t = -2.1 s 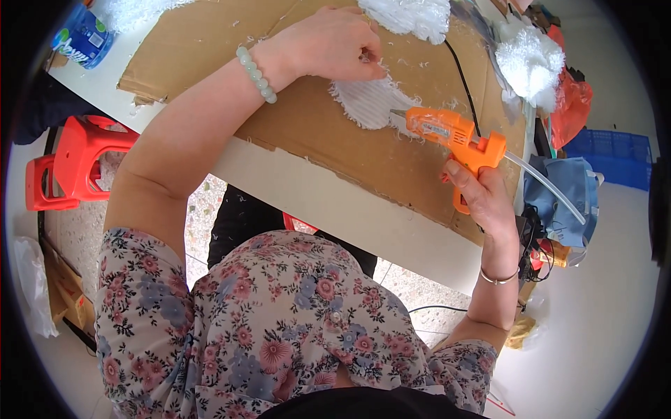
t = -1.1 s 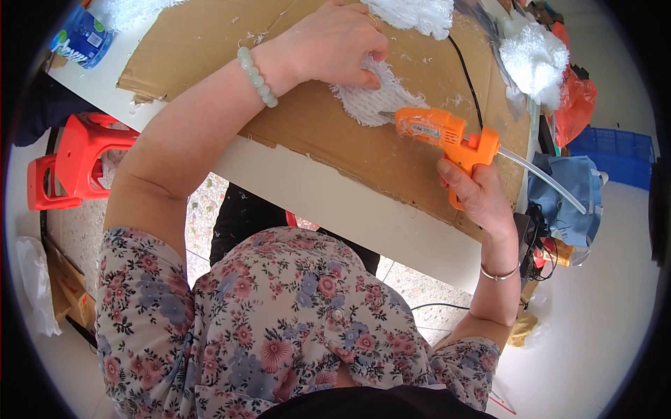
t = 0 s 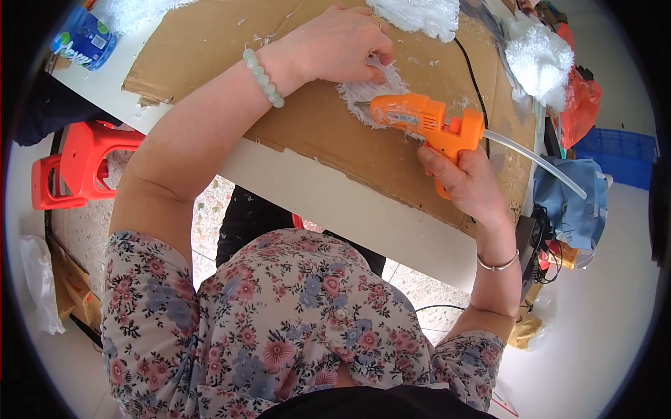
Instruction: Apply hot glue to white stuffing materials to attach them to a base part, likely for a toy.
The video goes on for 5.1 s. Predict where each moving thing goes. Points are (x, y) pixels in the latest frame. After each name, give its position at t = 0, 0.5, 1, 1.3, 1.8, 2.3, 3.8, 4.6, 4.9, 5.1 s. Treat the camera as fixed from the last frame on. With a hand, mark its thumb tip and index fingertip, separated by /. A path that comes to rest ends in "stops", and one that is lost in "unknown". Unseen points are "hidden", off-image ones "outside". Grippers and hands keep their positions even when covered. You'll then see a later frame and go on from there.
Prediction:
orange hot glue gun: (430, 120) (443, 134) (438, 131) (478, 143) (492, 104) (469, 101) (466, 90) (450, 89) stops
white fluffy fabric piece: (373, 90) (379, 96) (378, 92) (383, 98) (380, 88) (398, 89) (401, 76) (392, 79) (395, 79) (392, 73)
left hand: (377, 74)/(380, 61) (378, 77)/(381, 62) (379, 73)/(383, 57) (380, 69)/(378, 58) (377, 40)/(383, 36) (372, 98)/(380, 89) (358, 57)/(364, 53) (361, 78)/(358, 75) (369, 72)/(366, 68) (381, 41)/(377, 36)
right hand: (424, 153)/(426, 150) (436, 165)/(441, 160) (431, 163)/(437, 153) (468, 172)/(464, 170) (488, 107)/(469, 102) (460, 98)/(446, 91) (450, 89)/(440, 84) (440, 91)/(434, 84) stops

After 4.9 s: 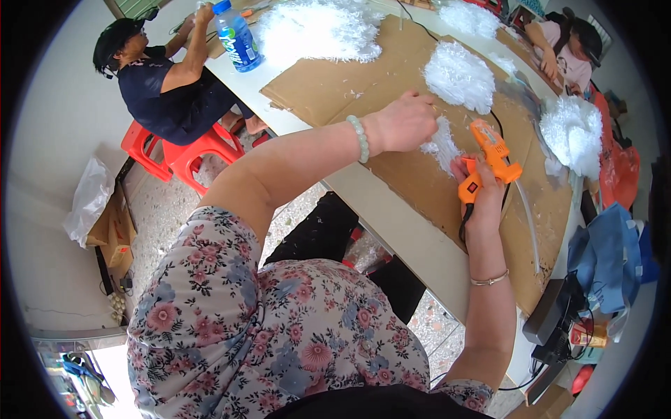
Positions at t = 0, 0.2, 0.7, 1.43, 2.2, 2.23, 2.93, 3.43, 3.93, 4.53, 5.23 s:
orange hot glue gun: (491, 157) (489, 154) (490, 155) (490, 153) (507, 165) (509, 166) (480, 179) (478, 180) (447, 198) (367, 140) (361, 114)
white fluffy fabric piece: (442, 145) (439, 140) (447, 142) (442, 141) (428, 125) stops
left hand: (423, 136)/(420, 132) (430, 110)/(428, 104) (409, 119)/(411, 115) (421, 108)/(422, 104) (332, 100)/(341, 101) (332, 103)/(340, 104) (331, 106)/(338, 114) (331, 114)/(340, 116) (326, 109)/(339, 110) (281, 102)/(289, 102) (320, 143)/(312, 128)
right hand: (479, 158)/(475, 152) (480, 157)/(474, 152) (480, 159)/(473, 154) (479, 157)/(472, 152) (494, 169)/(487, 161) (495, 171)/(489, 163) (455, 197)/(455, 183) (453, 197)/(453, 184) (434, 209)/(434, 192) (382, 155)/(378, 130) (311, 163)/(316, 132)

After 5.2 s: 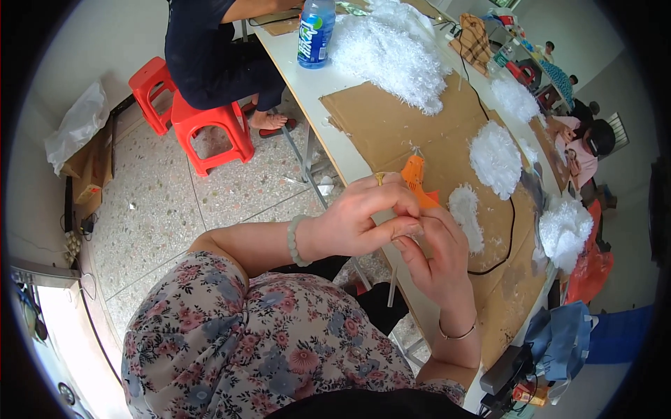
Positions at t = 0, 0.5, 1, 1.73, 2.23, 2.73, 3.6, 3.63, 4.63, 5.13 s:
orange hot glue gun: (415, 178) (415, 178) (415, 178) (415, 178) (415, 178) (415, 178) (415, 178) (415, 178) (424, 189) (417, 181)
left hand: (412, 228)/(411, 214) (427, 234)/(428, 223) (423, 203)/(425, 211) (432, 209)/(432, 219) (428, 205)/(425, 213) (422, 201)/(421, 212) (433, 234)/(451, 214) (433, 233)/(449, 215) (399, 165)/(401, 174) (363, 148)/(369, 147)
right hand: (397, 239)/(410, 216) (438, 244)/(442, 244) (494, 215)/(496, 222) (442, 219)/(445, 211) (436, 207)/(441, 203) (434, 209)/(439, 206) (439, 218)/(427, 223) (438, 218)/(425, 223) (445, 219)/(439, 199) (442, 211)/(444, 200)

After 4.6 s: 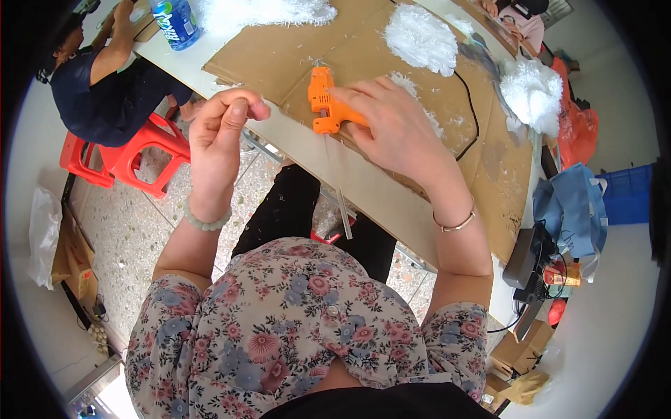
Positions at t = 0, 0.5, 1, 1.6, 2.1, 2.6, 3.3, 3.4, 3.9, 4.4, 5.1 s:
orange hot glue gun: (326, 103) (329, 98) (501, 133) (483, 174) (481, 179) (481, 176) (484, 178) (481, 178) (478, 178) (470, 168) (490, 175)
white fluffy fabric piece: (409, 94) (409, 94) (409, 94) (420, 134) (426, 140) (429, 141) (429, 140) (428, 139) (426, 138) stops
left hand: (240, 99)/(255, 105) (197, 107)/(205, 100) (308, 109)/(317, 106) (408, 119)/(409, 122) (404, 131)/(412, 134) (408, 131)/(416, 134) (406, 128)/(415, 133) (406, 128)/(417, 132) (405, 124)/(415, 131) (404, 120)/(417, 129) (408, 107)/(425, 114)
right hand: (353, 127)/(330, 107) (360, 116)/(357, 103) (498, 159)/(488, 131) (484, 191)/(472, 181) (480, 197)/(471, 188) (480, 192)/(474, 183) (484, 196)/(478, 190) (482, 198)/(475, 192) (478, 199)/(472, 193) (470, 190)/(467, 178) (491, 194)/(480, 187)

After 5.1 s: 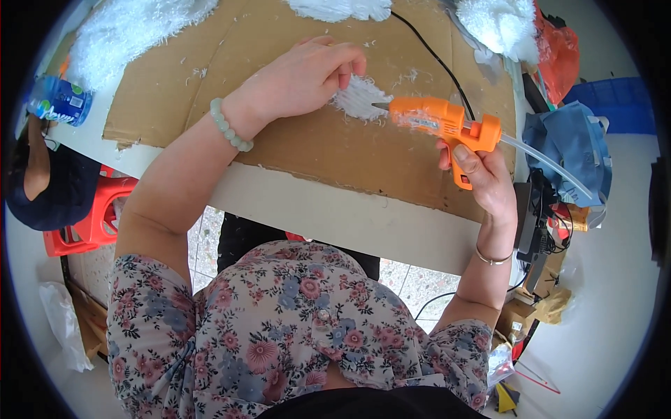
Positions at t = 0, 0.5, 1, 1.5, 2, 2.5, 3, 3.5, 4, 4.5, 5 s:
orange hot glue gun: (448, 123) (475, 106) (483, 96) (494, 91) (493, 87) (487, 86) (470, 83) (397, 44) (395, 43) (402, 38) (385, 38)
white fluffy fabric piece: (360, 98) (353, 95) (349, 92) (347, 92) (292, 58) (339, 84) (317, 65) (343, 86) (315, 56) (348, 80) (325, 75)
left hand: (332, 73)/(354, 75) (327, 72)/(350, 68) (315, 70)/(341, 76) (318, 75)/(342, 81) (353, 82)/(354, 80) (325, 65)/(333, 67) (355, 112)/(369, 101) (330, 84)/(332, 74) (338, 100)/(340, 95) (326, 75)/(321, 76) (302, 71)/(304, 58)
right hand: (454, 144)/(440, 137) (489, 126)/(459, 119) (498, 114)/(465, 108) (503, 110)/(472, 101) (501, 105)/(468, 98) (495, 104)/(465, 95) (479, 98)/(449, 91) (385, 59)/(372, 49) (382, 53)/(369, 45) (386, 54)/(371, 42) (373, 52)/(357, 42)

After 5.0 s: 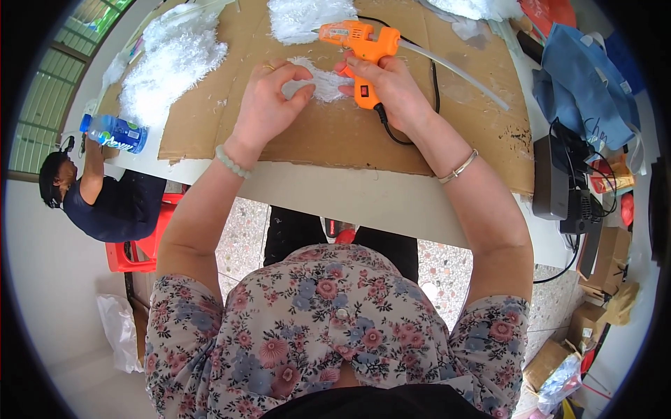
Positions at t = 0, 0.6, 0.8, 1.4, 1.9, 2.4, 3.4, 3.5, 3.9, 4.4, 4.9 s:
orange hot glue gun: (362, 43) (367, 41) (360, 42) (358, 48) (381, 33) (367, 44) (369, 43) (370, 42) (392, 36) (410, 39) (402, 42)
white fluffy fabric piece: (319, 83) (330, 80) (329, 81) (321, 80) (331, 83) (307, 77) (309, 71) (309, 70) (322, 74) (303, 81) (320, 71)
left hand: (308, 88)/(306, 78) (320, 88)/(315, 88) (321, 87)/(315, 87) (317, 86)/(307, 70) (316, 83)/(311, 71) (260, 39)/(268, 39) (295, 47)/(289, 33) (294, 42)/(287, 31) (294, 61)/(290, 38) (278, 77)/(284, 53) (290, 74)/(293, 45)
right hand: (352, 55)/(345, 55) (354, 55)/(347, 54) (347, 59)/(339, 56) (345, 63)/(340, 61) (367, 48)/(359, 43) (358, 62)/(351, 59) (360, 57)/(352, 55) (360, 57)/(352, 55) (380, 47)/(373, 42) (399, 50)/(391, 45) (383, 62)/(383, 52)

